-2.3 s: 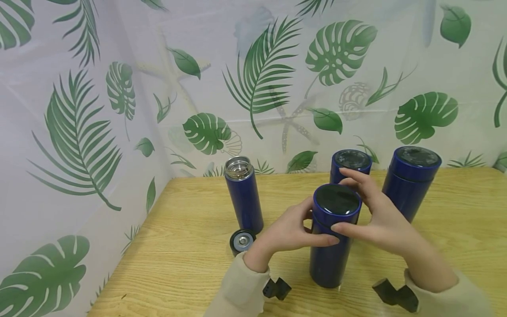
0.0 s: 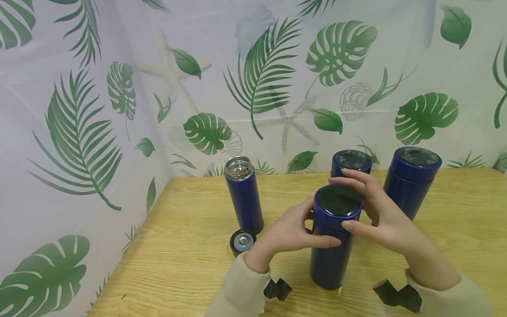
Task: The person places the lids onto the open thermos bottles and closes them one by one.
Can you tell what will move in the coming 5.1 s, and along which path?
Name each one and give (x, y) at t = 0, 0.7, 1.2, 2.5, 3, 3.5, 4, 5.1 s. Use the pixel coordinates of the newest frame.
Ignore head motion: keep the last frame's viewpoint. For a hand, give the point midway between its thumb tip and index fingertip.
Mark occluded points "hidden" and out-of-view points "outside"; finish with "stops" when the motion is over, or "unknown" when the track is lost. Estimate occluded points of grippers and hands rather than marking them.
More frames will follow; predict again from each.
right hand: (342, 192) (336, 196) (341, 194) (336, 200) (332, 205) stops

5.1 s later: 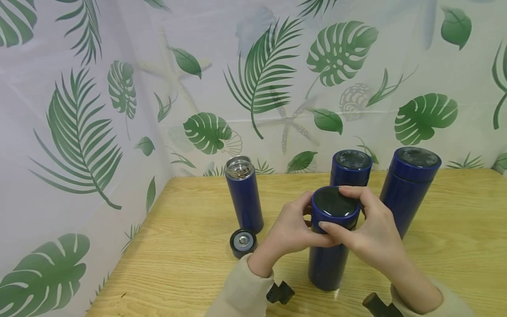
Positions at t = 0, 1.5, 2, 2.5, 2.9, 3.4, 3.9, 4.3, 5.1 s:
blue thermos bottle: (328, 255) (329, 253) (324, 245) (306, 223) (299, 215) (296, 209) stops
blue thermos lid with black top: (335, 207) (335, 207) (329, 200) (306, 181) (298, 172) (295, 166) stops
left hand: (334, 214) (332, 218) (328, 214) (308, 198) (300, 189) (297, 182) (289, 177) (289, 177) (279, 186)
right hand: (333, 204) (333, 201) (337, 198) (338, 195) (337, 195) (336, 196) (334, 196) (333, 199) (331, 201)

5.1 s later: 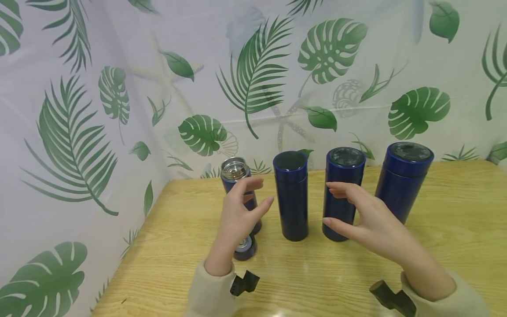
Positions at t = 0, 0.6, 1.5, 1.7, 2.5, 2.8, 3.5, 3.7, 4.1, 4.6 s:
left hand: (274, 186) (234, 186) (224, 188) (223, 188) (222, 188) (224, 188) (228, 188) stops
right hand: (326, 198) (318, 200) (286, 188) (278, 189) (251, 206) (248, 213) (248, 229) (247, 230) (247, 233) (246, 236)

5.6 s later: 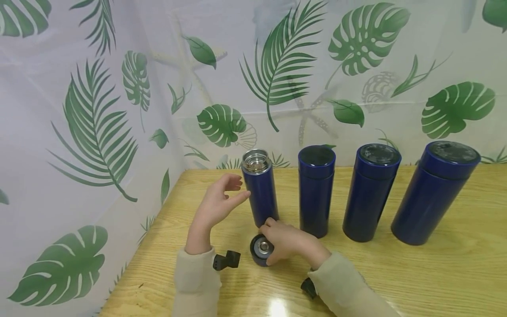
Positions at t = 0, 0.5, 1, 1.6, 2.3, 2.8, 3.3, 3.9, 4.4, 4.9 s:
blue thermos bottle: (261, 190) (261, 190) (260, 190) (263, 196) (278, 215) (292, 223) (305, 229) (312, 234) (315, 237) (315, 237)
blue thermos lid with black top: (264, 249) (266, 255) (270, 241) (290, 214) (320, 190) (331, 191) (332, 187) (328, 188) (326, 191) (324, 193)
left hand: (255, 182) (256, 177) (265, 177) (269, 184) (287, 200) (299, 208) (313, 213) (321, 215) stops
right hand: (269, 241) (273, 248) (278, 235) (291, 209) (319, 188) (325, 185) (329, 181) (324, 184) (322, 187) (319, 190)

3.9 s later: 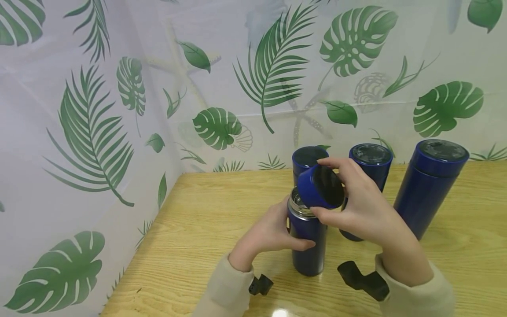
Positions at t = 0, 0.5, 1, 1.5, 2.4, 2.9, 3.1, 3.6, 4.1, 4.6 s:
blue thermos lid with black top: (320, 188) (318, 191) (316, 193) (315, 195) (311, 198) stops
left hand: (316, 215) (319, 216) (319, 216) (318, 214) (318, 215) (318, 215) (317, 213) (314, 204) stops
right hand: (318, 184) (315, 187) (312, 190) (312, 191) (308, 193) (311, 192) (312, 191) (313, 191) (311, 186) (310, 186)

